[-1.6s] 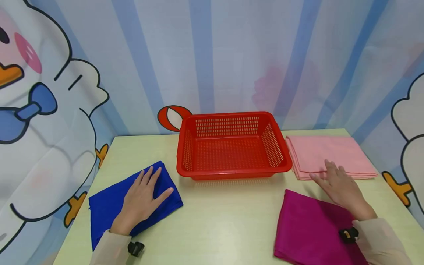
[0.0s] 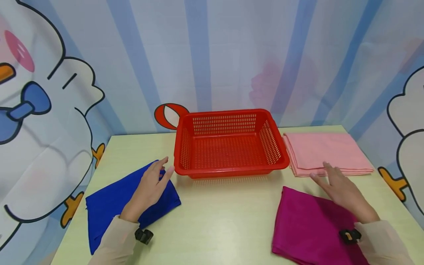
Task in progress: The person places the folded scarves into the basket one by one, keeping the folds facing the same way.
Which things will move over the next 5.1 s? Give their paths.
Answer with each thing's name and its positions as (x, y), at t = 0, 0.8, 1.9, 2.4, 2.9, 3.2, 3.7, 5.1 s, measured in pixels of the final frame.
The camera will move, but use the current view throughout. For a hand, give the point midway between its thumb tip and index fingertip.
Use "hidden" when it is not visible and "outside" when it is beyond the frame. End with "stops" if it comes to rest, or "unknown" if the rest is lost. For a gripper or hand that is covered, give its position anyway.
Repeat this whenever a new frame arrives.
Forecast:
left hand: (174, 160) (174, 152) (176, 146) (179, 144) stops
right hand: (309, 166) (299, 171) (288, 183) (281, 197) (272, 214) (270, 223) (271, 237) (275, 238)

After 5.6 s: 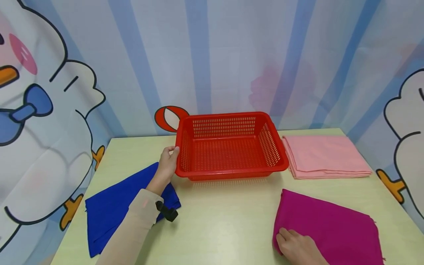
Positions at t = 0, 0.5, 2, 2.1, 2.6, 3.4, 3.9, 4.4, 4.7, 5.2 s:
folded magenta scarf: (325, 233) (324, 233) (316, 233) (315, 233) (310, 233) (303, 232) (299, 231) (295, 230) (293, 230) (290, 230)
right hand: (271, 241) (270, 244) (259, 246) (258, 246) (254, 246) (249, 249) (246, 248) (242, 249) (241, 247) (237, 251)

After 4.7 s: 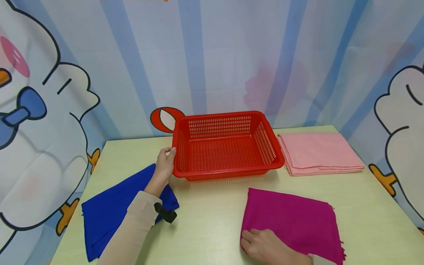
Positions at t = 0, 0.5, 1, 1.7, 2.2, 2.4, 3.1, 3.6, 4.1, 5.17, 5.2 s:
folded magenta scarf: (290, 226) (287, 226) (285, 225) (283, 225) (280, 224) (279, 224) (275, 223) (271, 222) (267, 222) (261, 222) (261, 222)
right hand: (239, 245) (236, 249) (233, 249) (231, 247) (228, 249) (228, 250) (224, 249) (221, 250) (219, 249) (215, 254) (215, 254)

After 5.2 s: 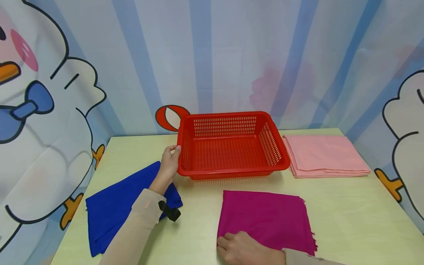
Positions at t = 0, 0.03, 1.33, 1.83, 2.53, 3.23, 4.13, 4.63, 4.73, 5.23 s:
folded magenta scarf: (265, 223) (265, 223) (257, 224) (255, 225) (251, 227) (249, 227) (245, 227) stops
right hand: (218, 253) (218, 253) (213, 258) (210, 262) (209, 264) outside outside (202, 264) (203, 264) (205, 264)

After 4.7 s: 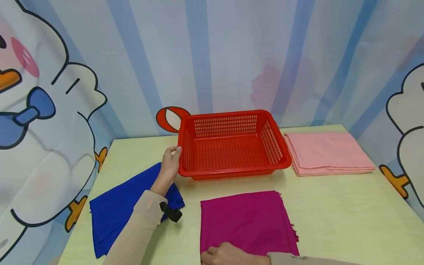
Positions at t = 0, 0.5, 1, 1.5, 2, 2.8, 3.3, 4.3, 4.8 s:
left hand: (182, 145) (181, 146) (179, 148) (174, 153) (173, 159) (180, 173) (186, 185) (200, 207) (205, 211)
right hand: (206, 264) (208, 264) (215, 259) (227, 238) (241, 221) (261, 201) (270, 196) (276, 209) (275, 211)

